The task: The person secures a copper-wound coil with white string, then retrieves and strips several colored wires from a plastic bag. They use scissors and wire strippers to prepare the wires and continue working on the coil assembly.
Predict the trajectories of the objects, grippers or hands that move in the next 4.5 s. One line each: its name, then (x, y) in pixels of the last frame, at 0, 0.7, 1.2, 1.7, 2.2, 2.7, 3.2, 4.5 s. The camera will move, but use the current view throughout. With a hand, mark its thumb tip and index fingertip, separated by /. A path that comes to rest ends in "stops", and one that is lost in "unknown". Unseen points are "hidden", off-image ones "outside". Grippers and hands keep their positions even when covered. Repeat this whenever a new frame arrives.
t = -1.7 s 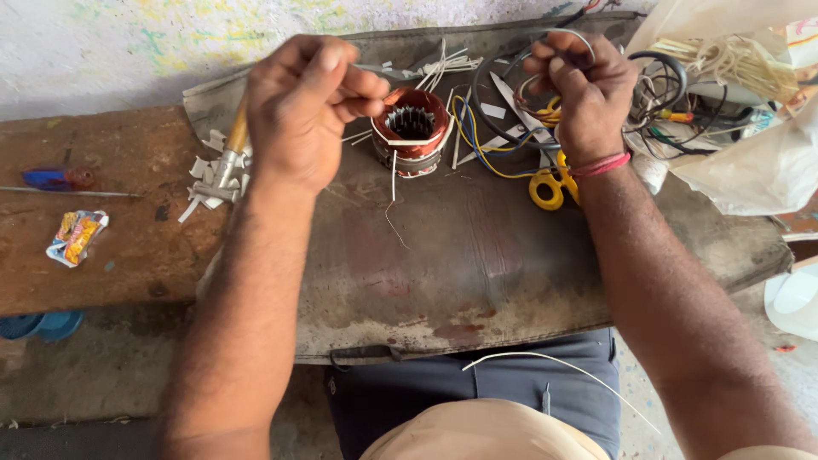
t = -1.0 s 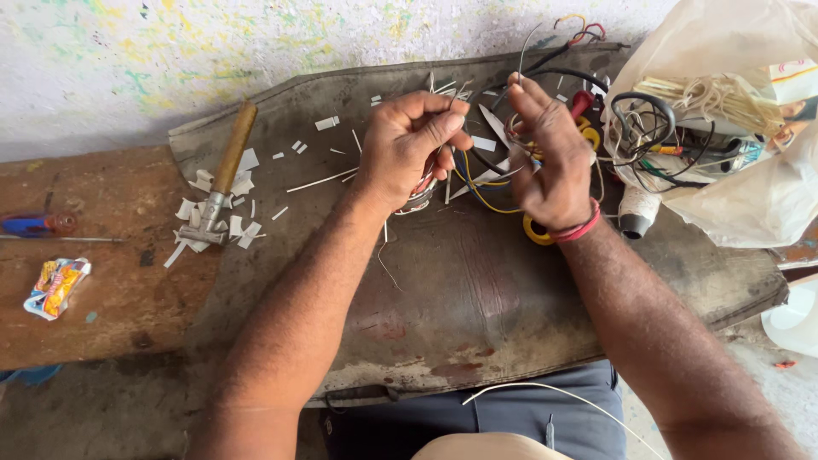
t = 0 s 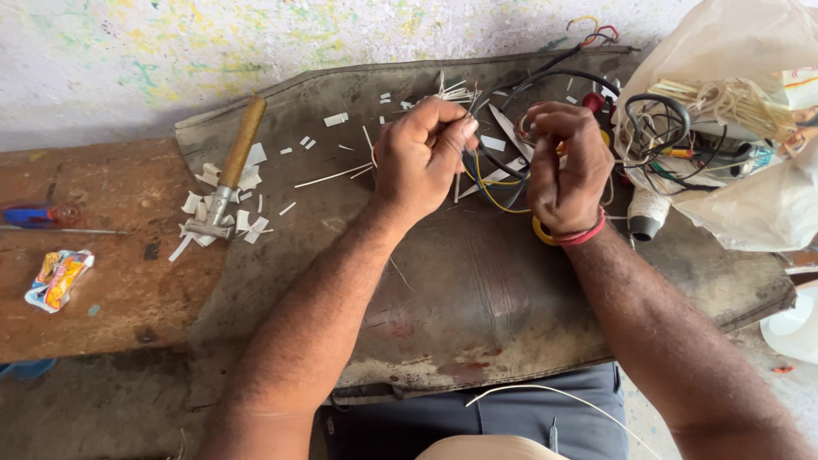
thin grey wire: (483, 102) (504, 153) (506, 156) (500, 194) (496, 211) (483, 180) (456, 229) (455, 233)
left hand: (469, 123)/(464, 128) (501, 164)/(498, 162) (500, 173)/(496, 193) (483, 238)/(480, 253) (479, 269)/(478, 284) (435, 234)/(433, 224) (433, 217)/(429, 215) (423, 196)/(428, 194)
right hand: (540, 141)/(535, 123) (507, 149)/(514, 153) (526, 120)/(536, 129) (540, 117)/(546, 127) (531, 121)/(544, 130) (548, 106)/(553, 119) (485, 191)/(497, 158) (552, 109)/(557, 112)

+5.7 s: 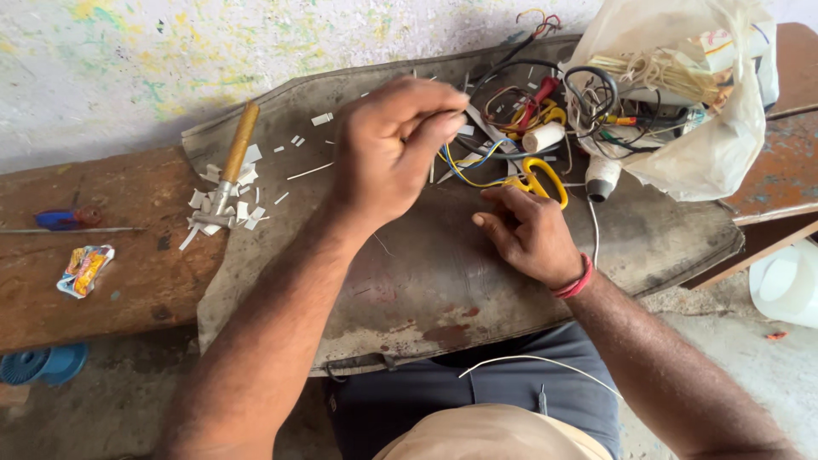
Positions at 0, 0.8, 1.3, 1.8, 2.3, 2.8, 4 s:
white plastic bag of wires: (671, 100) (672, 76) (700, 78) (703, 95) (697, 86) (717, 79) (777, 74)
bundle of cream insulation sleeves: (652, 73) (652, 73) (652, 73) (640, 78) (484, 109) (480, 114) (480, 114)
left hand: (451, 122)/(455, 110) (528, 189)/(528, 175) (637, 78)/(622, 70) (608, 81)/(606, 74) (505, 155)/(473, 120) (648, 60)/(624, 70) outside
right hand: (477, 221)/(486, 194) (643, 98)/(657, 47) (670, 118)/(666, 96) (661, 128)/(694, 80) (671, 137)/(682, 71) (678, 114)/(666, 72) (694, 96)/(680, 65)

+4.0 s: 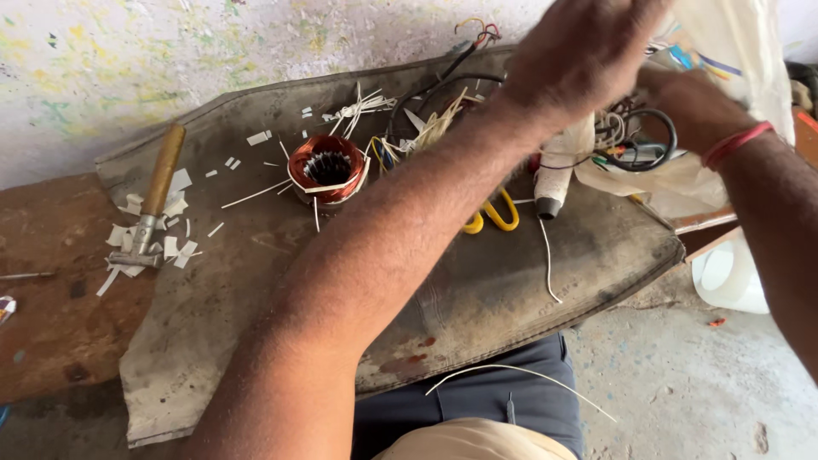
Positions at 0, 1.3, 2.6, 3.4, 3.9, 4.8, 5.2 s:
white plastic bag of wires: (709, 96) (690, 91) (690, 100) (670, 99) (657, 92) (666, 95) (651, 151)
twisted red and brown wire: hidden hidden hidden hidden hidden (600, 107) (654, 41)
left hand: (635, 19)/outside (628, 62)/(661, 21) (612, 78)/(626, 51) (603, 50)/(606, 30) (601, 59)/(603, 36) (545, 48)/(548, 18) (577, 131)/(575, 119)
right hand: (635, 111)/(621, 79) (626, 81)/(631, 64) (631, 97)/(635, 88) (599, 91)/(590, 56) (578, 56)/(589, 44) (623, 110)/(620, 101) (692, 18)/(658, 62)

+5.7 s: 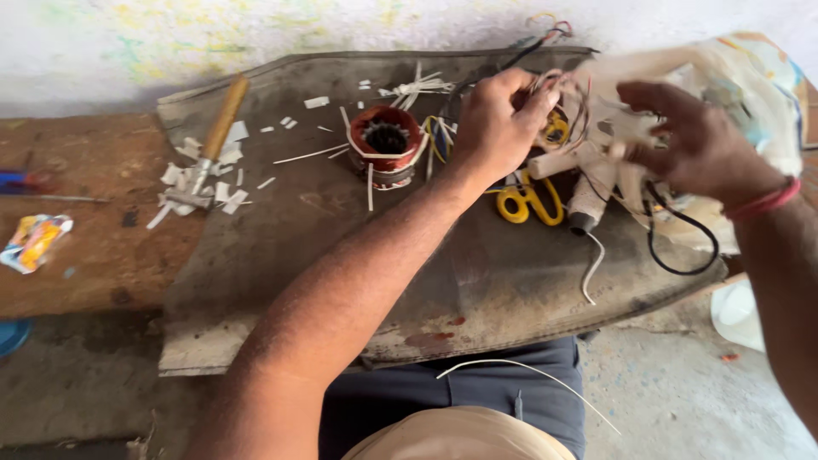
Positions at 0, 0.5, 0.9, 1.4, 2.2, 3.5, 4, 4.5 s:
white plastic bag of wires: (697, 121) (676, 123) (698, 124) (704, 128) stops
twisted red and brown wire: (562, 109) (496, 144) (458, 137) (460, 152) (438, 116) (379, 104) (436, 203) (454, 212)
left hand: (552, 98)/(546, 107) (476, 113)/(474, 119) (424, 120)/(429, 119) (436, 130)/(439, 127) (420, 136)/(425, 118) outside/(89, 63) (340, 136)/(355, 147) (405, 179)/(411, 172)
right hand: (614, 152)/(617, 93) (660, 94)/(677, 62) (627, 123)/(654, 94) (493, 121)/(484, 115) (533, 103)/(527, 94) (586, 85)/(564, 98) (585, 62)/(591, 69) unknown

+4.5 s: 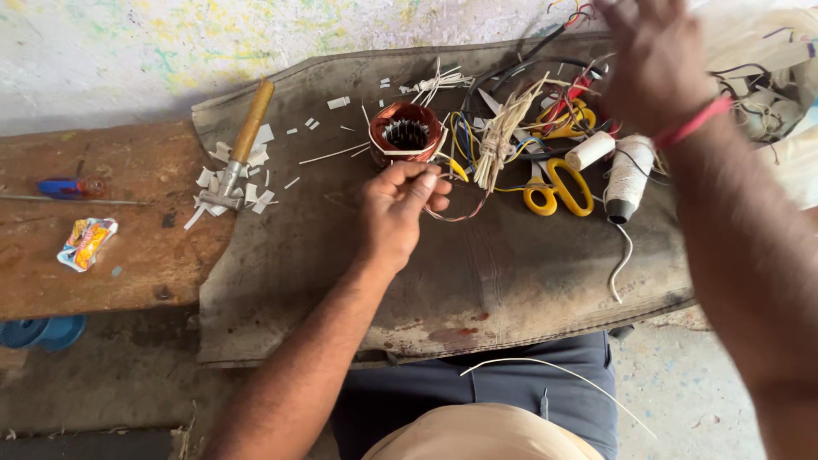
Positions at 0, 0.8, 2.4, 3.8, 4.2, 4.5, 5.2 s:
twisted red and brown wire: (478, 208) (479, 216) (478, 225) (456, 228) (441, 170) (453, 164) (475, 140)
red-handled cutting pliers: (573, 95) (573, 95) outside (531, 123) (497, 189) (510, 165) (520, 163)
left hand: (428, 175)/(434, 169) (439, 187)/(440, 181) (434, 183)/(436, 182) (427, 168)/(434, 165) (431, 99)/(444, 86) (449, 97)/(449, 83) (470, 120)/(466, 119)

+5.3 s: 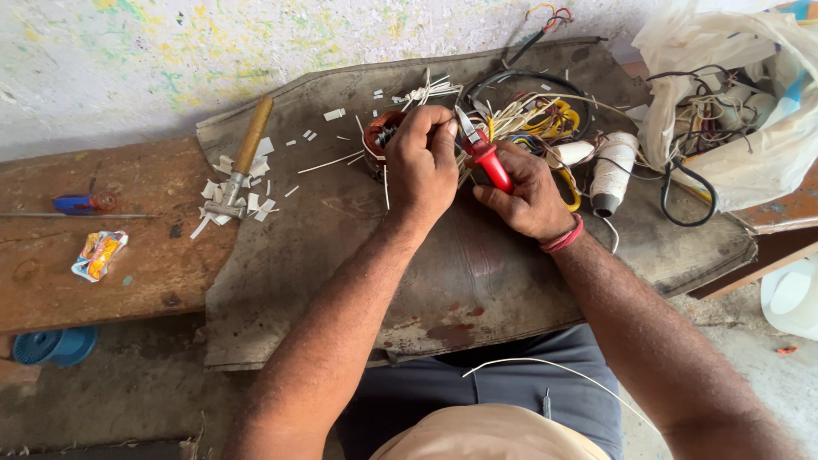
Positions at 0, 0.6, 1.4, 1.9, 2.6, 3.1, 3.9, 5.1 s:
twisted red and brown wire: (459, 141) (478, 194) (443, 188) (452, 202) (451, 187) (447, 185) (454, 187) (451, 194)
red-handled cutting pliers: (486, 156) (498, 153) (491, 152) (489, 153) (472, 175) (476, 172) (485, 175) (544, 123)
left hand: (450, 119)/(446, 119) (467, 104)/(466, 104) (425, 146)/(424, 139) (422, 154)/(425, 153) (433, 157)/(433, 156) (435, 160)/(437, 159) (465, 169)/(442, 165) (430, 166)/(435, 161)
right hand: (479, 195)/(471, 167) (473, 180)/(490, 173) (485, 188)/(484, 148) (480, 188)/(478, 150) (487, 209)/(465, 172) (465, 202)/(469, 167) (468, 204)/(475, 172) (511, 159)/(515, 138)

